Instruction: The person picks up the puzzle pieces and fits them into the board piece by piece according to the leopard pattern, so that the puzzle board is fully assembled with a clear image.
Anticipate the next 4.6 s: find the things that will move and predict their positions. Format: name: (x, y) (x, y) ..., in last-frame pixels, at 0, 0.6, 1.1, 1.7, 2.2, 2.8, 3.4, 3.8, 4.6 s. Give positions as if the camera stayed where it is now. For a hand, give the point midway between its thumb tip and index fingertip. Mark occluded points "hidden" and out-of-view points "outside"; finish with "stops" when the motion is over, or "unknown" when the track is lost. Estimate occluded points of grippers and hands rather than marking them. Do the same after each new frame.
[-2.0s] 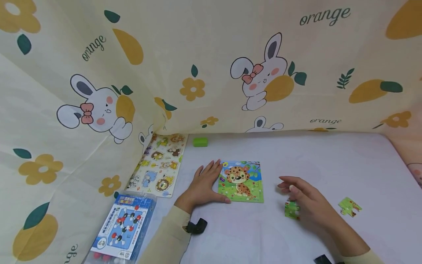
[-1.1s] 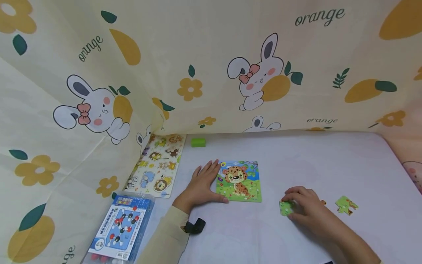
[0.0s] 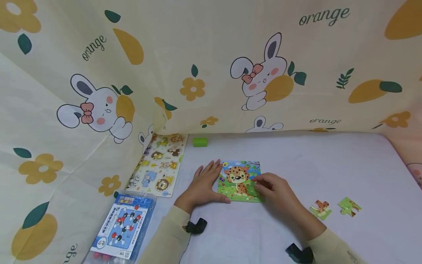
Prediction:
green grass puzzle piece: (253, 190) (228, 189) (225, 191) stops
right hand: (257, 184) (235, 184) (231, 185) (232, 188) (249, 186) (309, 181) (345, 178) (323, 203) (321, 214)

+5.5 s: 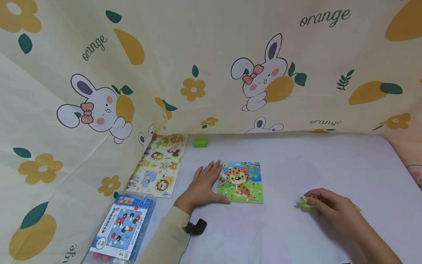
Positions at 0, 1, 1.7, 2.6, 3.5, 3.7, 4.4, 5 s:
orange leopard body puzzle piece: (307, 203) (265, 200) (245, 192) (242, 192) stops
right hand: (310, 199) (275, 196) (256, 191) (249, 192) (293, 180) (325, 176) (377, 178) (350, 203)

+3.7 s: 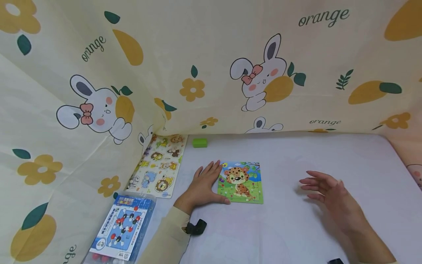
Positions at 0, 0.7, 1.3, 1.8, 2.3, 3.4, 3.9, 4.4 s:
green leopard tail puzzle piece: (350, 208) (350, 208) (350, 208) (348, 208) (329, 195) (274, 192) (257, 191) (252, 190)
right hand: (324, 176) (376, 177) (350, 203) (353, 201) (334, 193) (280, 186) (262, 185) (256, 186)

